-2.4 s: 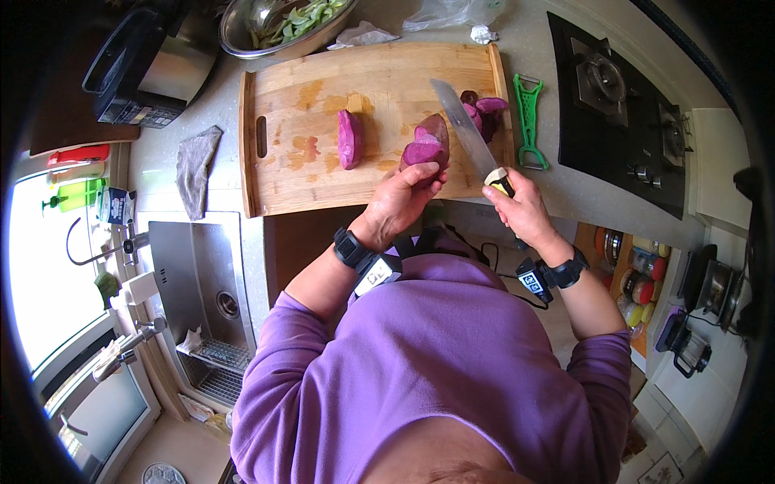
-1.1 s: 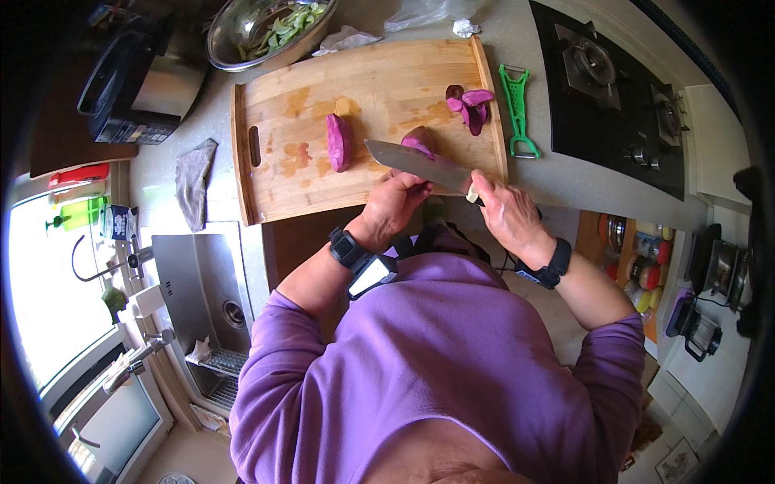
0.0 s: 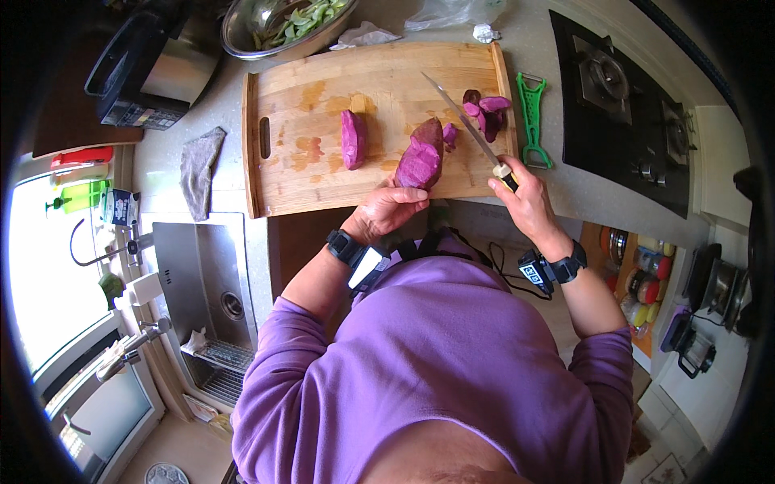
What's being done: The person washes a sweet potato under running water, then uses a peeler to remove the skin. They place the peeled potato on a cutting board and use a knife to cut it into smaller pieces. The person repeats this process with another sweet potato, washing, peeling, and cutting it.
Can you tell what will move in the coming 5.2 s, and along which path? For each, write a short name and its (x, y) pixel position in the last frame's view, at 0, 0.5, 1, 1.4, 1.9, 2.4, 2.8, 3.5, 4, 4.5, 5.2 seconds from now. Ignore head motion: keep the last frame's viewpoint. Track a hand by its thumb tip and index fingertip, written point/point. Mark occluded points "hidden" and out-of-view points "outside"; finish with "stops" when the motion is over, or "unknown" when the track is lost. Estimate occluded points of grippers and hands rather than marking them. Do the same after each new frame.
kitchen knife with black and yellow handle: (480, 140) (459, 161) (485, 146) (472, 155) (462, 166) (468, 174) (464, 140) (482, 144) (479, 146) (511, 132) (489, 154)
large partly peeled purple sweet potato: (420, 157) (419, 165) (420, 159) (415, 176) (409, 177) (409, 177) (406, 168) (408, 182) (399, 155) (385, 168) (395, 168)
left hand: (425, 194)/(426, 166) (434, 194)/(423, 158) (425, 183)/(424, 156) (412, 174)/(411, 176) (410, 173)/(399, 173) (408, 171)/(401, 173) (391, 173)/(405, 160) (395, 191)/(421, 162) (380, 151)/(423, 154) (359, 160)/(409, 151) (374, 146)/(429, 157)
right hand: (494, 181)/(500, 162) (491, 205)/(494, 171) (492, 195)/(499, 178) (492, 194)/(497, 192) (481, 197)/(490, 199) (486, 200)/(496, 206) (477, 164)/(484, 170) (497, 178)/(503, 181) (495, 179)/(498, 177) (516, 164)/(518, 170) (498, 173)/(499, 183)

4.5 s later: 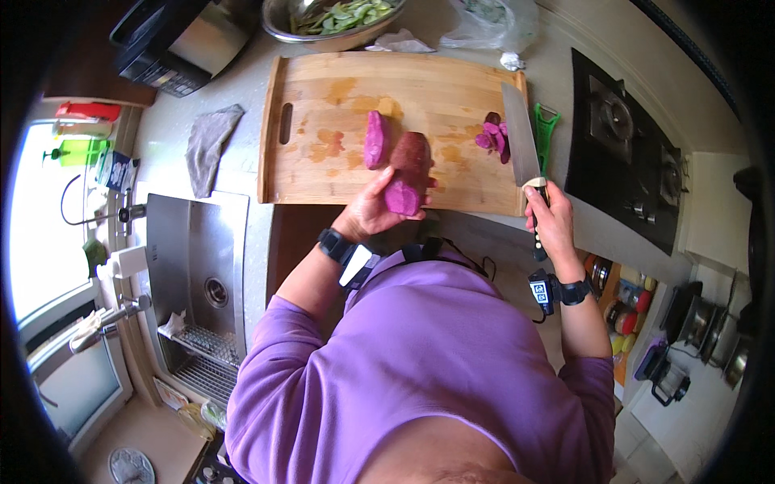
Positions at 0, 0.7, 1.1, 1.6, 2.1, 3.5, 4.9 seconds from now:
kitchen knife with black and yellow handle: (526, 157) (501, 175) (493, 170) (472, 180) (530, 193) (512, 190) (492, 181)
large partly peeled purple sweet potato: (408, 173) (418, 174) (398, 161) (307, 123) (312, 130) stops
left hand: (385, 161)/(429, 161) (398, 150)/(448, 169) (384, 151)/(406, 152) (323, 134)/(288, 121) (447, 138)/(436, 108) (496, 140)/(493, 116) (496, 145)/(493, 123)
right hand: (527, 188)/(526, 194) (507, 194)/(506, 203) (503, 207)/(507, 189) (485, 231)/(492, 198) (528, 227)/(533, 207) (520, 218)/(510, 212) (498, 203)/(488, 201)

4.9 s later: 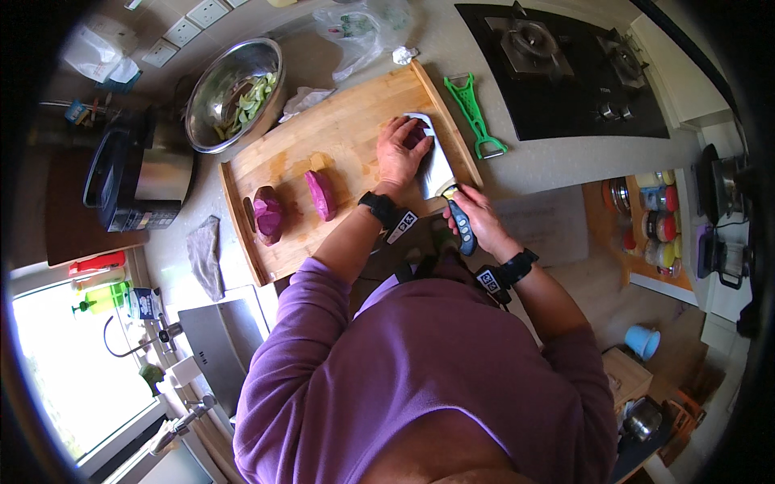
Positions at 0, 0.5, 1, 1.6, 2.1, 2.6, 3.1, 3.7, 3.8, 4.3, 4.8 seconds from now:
kitchen knife with black and yellow handle: (440, 175) (444, 186) (636, 260) (671, 343) (678, 362) (676, 359) (668, 363) (676, 362) (677, 360) (667, 340) (643, 287)
pile of purple sweet potato trimmings: (414, 134) (419, 127) (648, 216) (680, 333) (679, 356) (672, 354) (657, 336) (655, 337) (655, 337) (655, 337) hidden
left hand: (429, 140)/(416, 122) (432, 130)/(432, 118) (646, 224)/(654, 212) (678, 338)/(682, 333) (676, 359)/(678, 356) (671, 359)/(671, 355) (664, 343)/(658, 337) (683, 340)/(678, 345) (679, 341)/(676, 344) (670, 304)/(668, 299) (628, 294)/(625, 288)
right hand: (455, 192)/(447, 195) (454, 198)/(444, 202) (633, 277)/(624, 273) (666, 350)/(664, 345) (676, 365)/(675, 361) (677, 359)/(675, 357) (668, 365)/(667, 364) (675, 366)/(674, 364) (675, 363)/(674, 363) (668, 349)/(666, 346) (650, 297)/(645, 284)

